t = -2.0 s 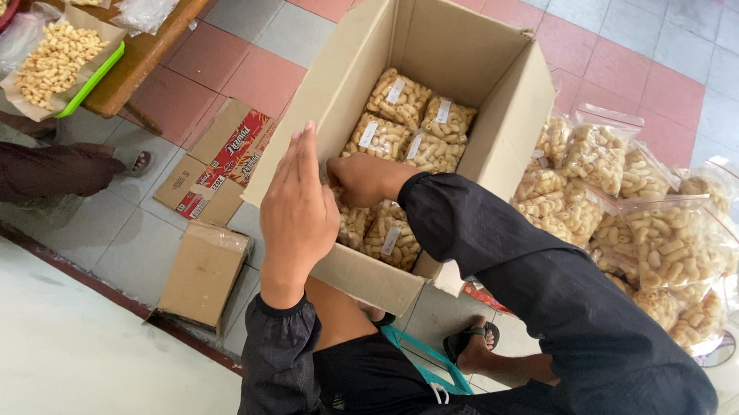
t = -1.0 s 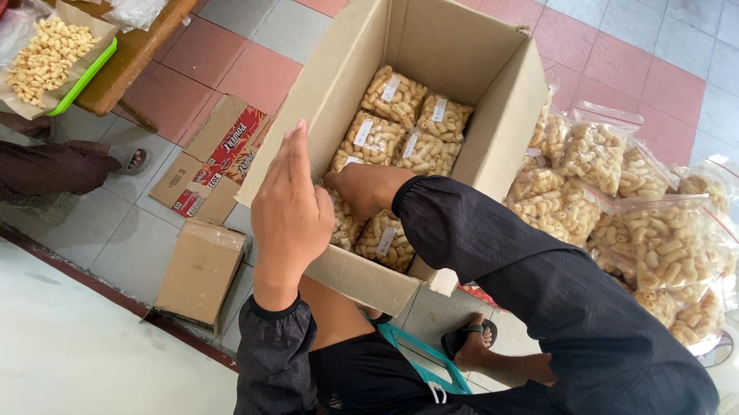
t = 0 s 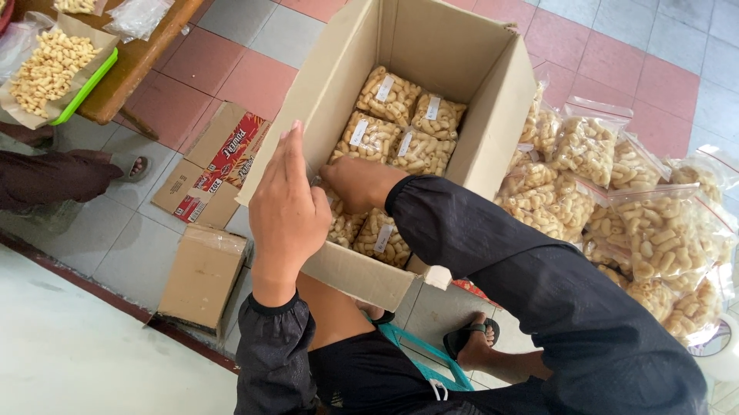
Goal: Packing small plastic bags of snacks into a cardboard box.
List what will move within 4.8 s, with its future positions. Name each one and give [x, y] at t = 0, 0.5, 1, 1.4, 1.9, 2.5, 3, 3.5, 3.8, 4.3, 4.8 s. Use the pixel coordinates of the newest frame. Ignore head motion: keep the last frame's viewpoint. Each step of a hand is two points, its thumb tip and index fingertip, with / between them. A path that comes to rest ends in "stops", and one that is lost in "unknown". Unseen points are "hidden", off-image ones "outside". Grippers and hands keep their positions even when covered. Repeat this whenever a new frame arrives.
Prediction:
small labeled snack bag: hidden hidden hidden hidden hidden hidden [486, 236] [486, 236] [486, 236] [533, 258] [583, 304]
left hand: [303, 194]/[299, 126] [304, 193]/[301, 124] [303, 193]/[302, 126] [306, 193]/[300, 124] [316, 187]/[303, 126] [533, 249]/[507, 194] [455, 242]/[474, 194] [468, 243]/[484, 199] [466, 242]/[488, 195] [463, 248]/[487, 197] [548, 256]/[555, 212]
right hand: [350, 202]/[333, 182] [352, 200]/[360, 205] [341, 210]/[339, 213] [341, 210]/[346, 211] [415, 194]/[417, 190] [487, 281]/[476, 245] [659, 297]/[651, 287] [538, 283]/[551, 272] [450, 255]/[475, 218] [553, 254]/[546, 246] [619, 308]/[612, 299]

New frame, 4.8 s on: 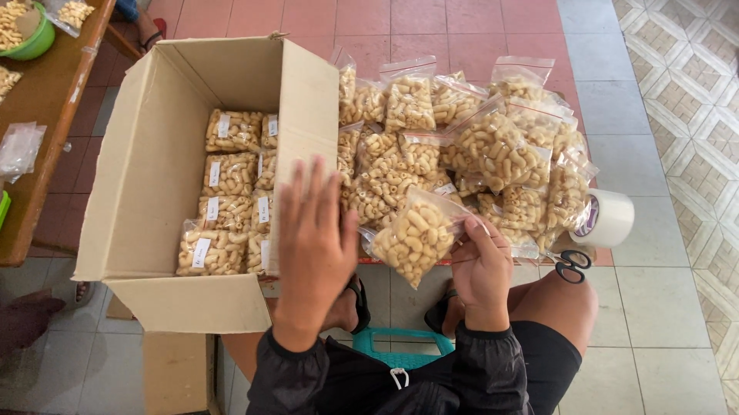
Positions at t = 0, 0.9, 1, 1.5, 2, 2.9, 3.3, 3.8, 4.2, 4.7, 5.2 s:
small labeled snack bag: [416, 236] [414, 249] [414, 250] [420, 254] [424, 251] [422, 253] [417, 249] [418, 253] [417, 255] [416, 267] [411, 266]
left hand: [355, 210]/[340, 172] [405, 231]/[409, 227] [402, 229]/[408, 228] [408, 235]/[407, 251] [406, 233]/[405, 251] [404, 236]/[408, 245] [391, 232]/[399, 237] [401, 232]/[408, 236] [402, 235]/[406, 239] [409, 247]/[415, 243] [390, 234]/[409, 237]
right hand: [472, 225]/[462, 219] [442, 230]/[443, 224] [443, 229]/[444, 224] [441, 231]/[439, 227] [445, 229]/[442, 226] [415, 240]/[429, 218] [435, 233]/[445, 221] [457, 235]/[458, 237] [444, 241]/[446, 246] [421, 252]/[428, 235] [427, 246]/[429, 243]

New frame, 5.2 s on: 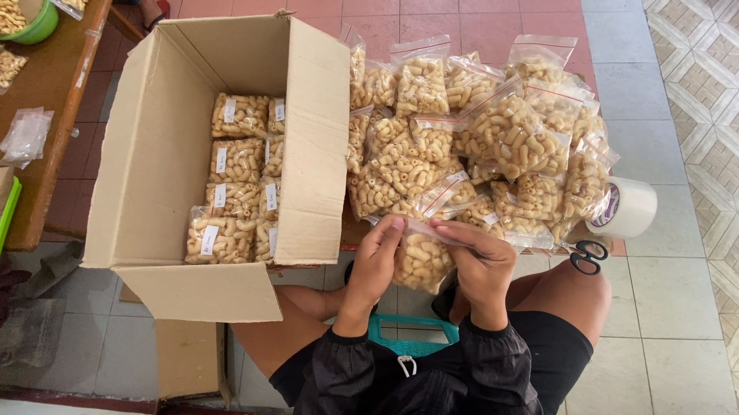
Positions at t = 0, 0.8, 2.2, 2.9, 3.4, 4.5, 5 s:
small labeled snack bag: [421, 256] [415, 247] [421, 217] [318, 231] [176, 180] [232, 163] [206, 150]
left hand: [399, 222]/[419, 225] [411, 220]/[420, 220] [419, 248]/[394, 193] [313, 265]/[281, 210] [192, 216]/[141, 174] [206, 254]/[211, 260] [246, 267]/[257, 255]
right hand: [437, 235]/[439, 232] [426, 243]/[414, 226] [450, 235]/[499, 183] [339, 251]/[335, 195] [211, 188]/[162, 148] [246, 174]/[237, 144] [223, 159]/[208, 129]

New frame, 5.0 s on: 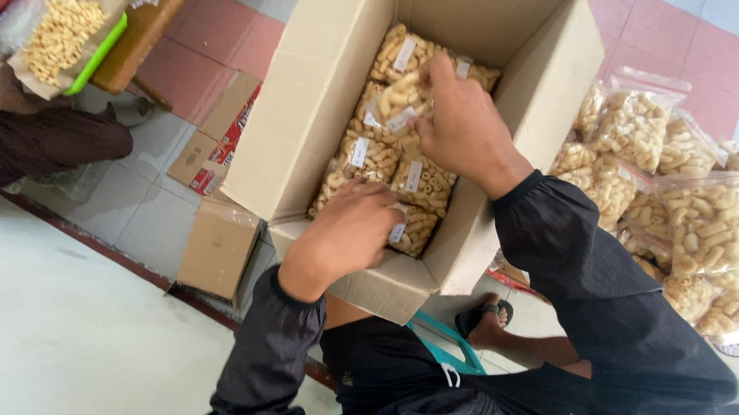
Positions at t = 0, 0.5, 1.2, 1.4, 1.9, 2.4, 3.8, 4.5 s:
small labeled snack bag: [406, 104] [407, 95] [417, 87] [419, 86] [409, 113] [415, 181] [415, 174] [422, 186]
left hand: [376, 240]/[391, 233] [380, 245]/[377, 252] [382, 235]/[379, 231] [357, 196]/[366, 189] [351, 170]/[356, 164] [355, 129]/[358, 120] [399, 194]/[383, 142] [398, 186]/[374, 150]
right hand: [416, 120]/[425, 83] [410, 114]/[426, 76] [422, 102]/[439, 69] [423, 100]/[442, 65] [419, 122]/[420, 90] [415, 173]/[410, 157] [402, 184]/[386, 142] [416, 190]/[405, 151]

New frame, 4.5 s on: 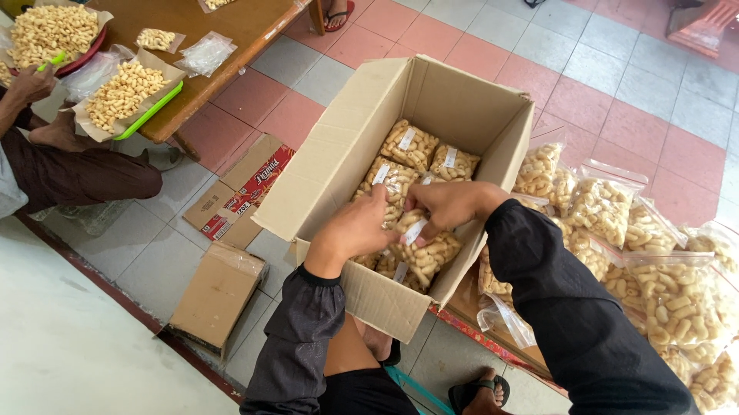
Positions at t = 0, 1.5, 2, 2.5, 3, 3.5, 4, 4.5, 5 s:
small labeled snack bag: [423, 242] [407, 263] stops
left hand: [402, 239]/[383, 208] [385, 220]/[381, 216] [374, 239]/[375, 239] [375, 236]/[375, 238] [378, 214]/[377, 207] [405, 215]/[394, 201] [491, 264]/[477, 228] [480, 264]/[474, 238] [482, 264]/[472, 234]
right hand: [417, 244]/[409, 212] [438, 285]/[419, 246] [431, 260]/[418, 245] [407, 279]/[414, 270] [443, 197]/[454, 193] [464, 188]/[469, 178] [632, 305]/[626, 306] [639, 368]/[646, 367] [574, 345]/[587, 329]

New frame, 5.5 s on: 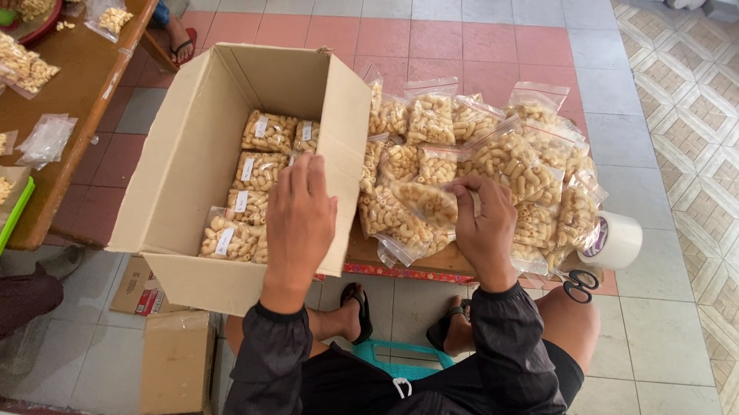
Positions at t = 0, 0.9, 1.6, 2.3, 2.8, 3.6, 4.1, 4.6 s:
small labeled snack bag: [426, 203] [430, 253] [419, 265] [420, 272] [433, 266] [431, 271] [423, 262] [419, 270]
left hand: [332, 194]/[319, 158] [412, 241]/[419, 247] [418, 251]/[410, 244] [398, 246]/[410, 251] [419, 250]/[418, 240] [412, 250]/[419, 253] [399, 246]/[413, 256] [400, 250]/[391, 240]
right hand: [459, 183]/[455, 188] [450, 244]/[451, 246] [437, 249]/[444, 230] [446, 243]/[441, 238] [447, 244]/[459, 236] [462, 246]/[463, 234] [445, 250]/[459, 232] [439, 256]/[467, 229]

